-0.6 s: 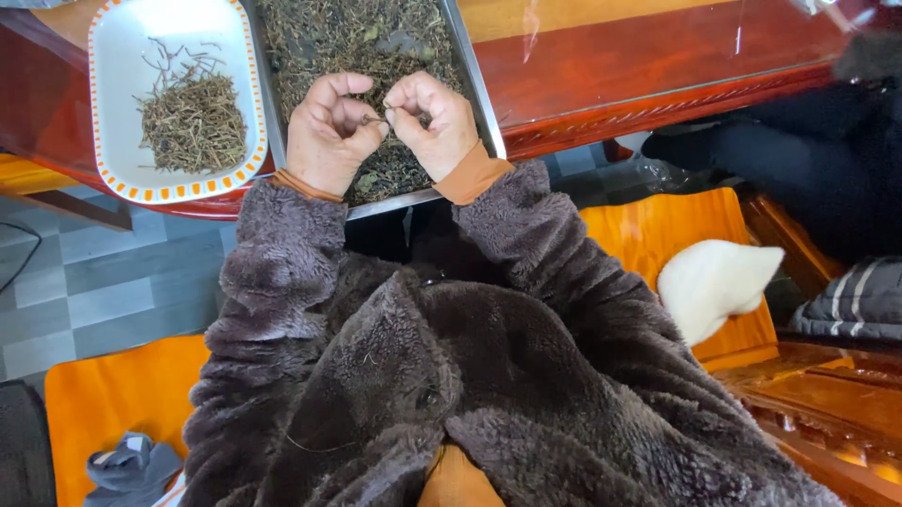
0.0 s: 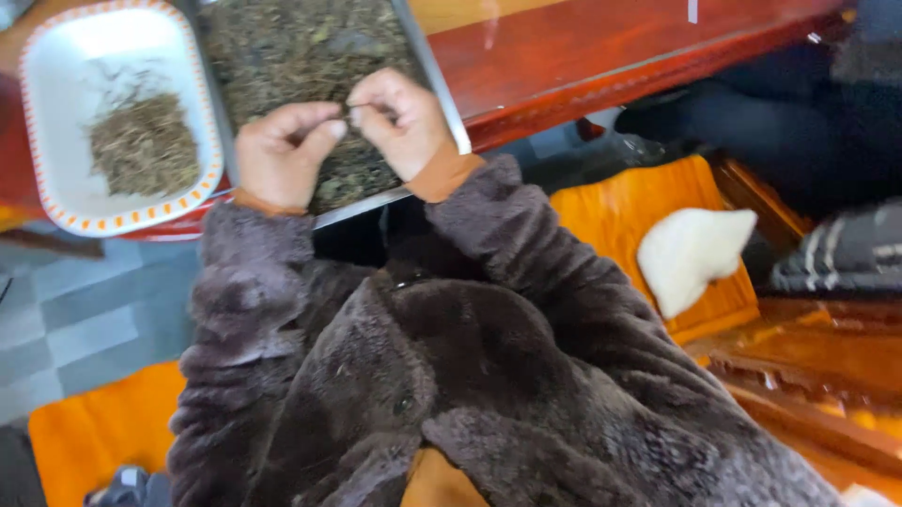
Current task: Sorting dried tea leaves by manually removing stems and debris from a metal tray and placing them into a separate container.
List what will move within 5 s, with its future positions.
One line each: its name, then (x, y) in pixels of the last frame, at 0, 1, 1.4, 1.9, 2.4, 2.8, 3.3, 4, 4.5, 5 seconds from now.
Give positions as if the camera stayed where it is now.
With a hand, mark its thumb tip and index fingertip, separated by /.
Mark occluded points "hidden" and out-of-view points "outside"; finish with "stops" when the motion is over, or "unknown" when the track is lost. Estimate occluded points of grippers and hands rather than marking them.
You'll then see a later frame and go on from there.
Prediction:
small dried tea stem: hidden hidden hidden hidden hidden hidden hidden (316, 100) (256, 107) (262, 122)
left hand: (341, 125)/(335, 107) (300, 99)/(312, 79) (277, 101)/(320, 94) (291, 116)/(292, 80) (166, 92)/(79, 57) (274, 110)/(250, 71) (280, 115)/(266, 86) (310, 91)/(314, 86) (234, 102)/(234, 78) (246, 104)/(244, 82)
right hand: (356, 108)/(354, 105) (340, 109)/(334, 106) (338, 96)/(332, 113) (368, 94)/(363, 89) (427, 105)/(422, 115) (415, 84)/(396, 82) (397, 69)/(404, 81) (313, 101)/(325, 104) (403, 93)/(417, 95) (389, 59)/(401, 83)

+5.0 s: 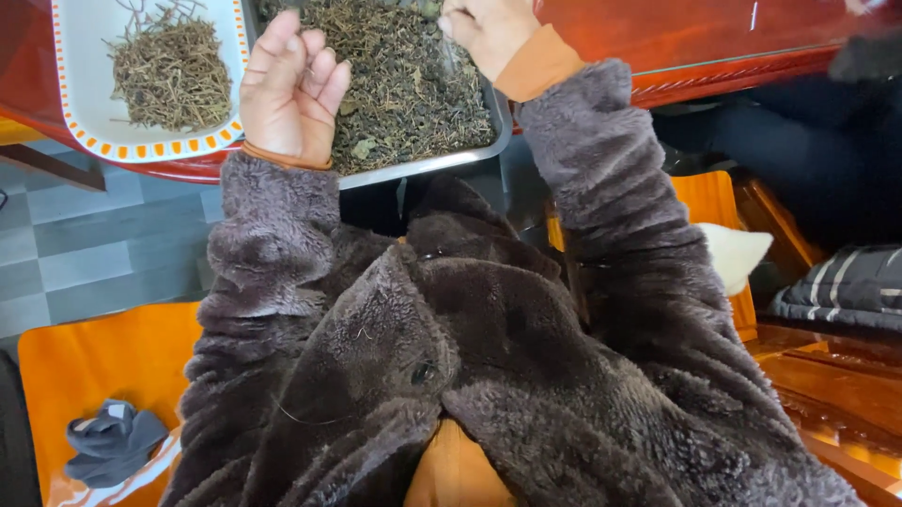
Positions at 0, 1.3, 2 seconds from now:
left hand: (293, 45)/(293, 21) (377, 77)/(374, 82) (236, 37)/(211, 31)
right hand: (444, 21)/(451, 48) (388, 34)/(392, 46) (421, 60)/(414, 63)

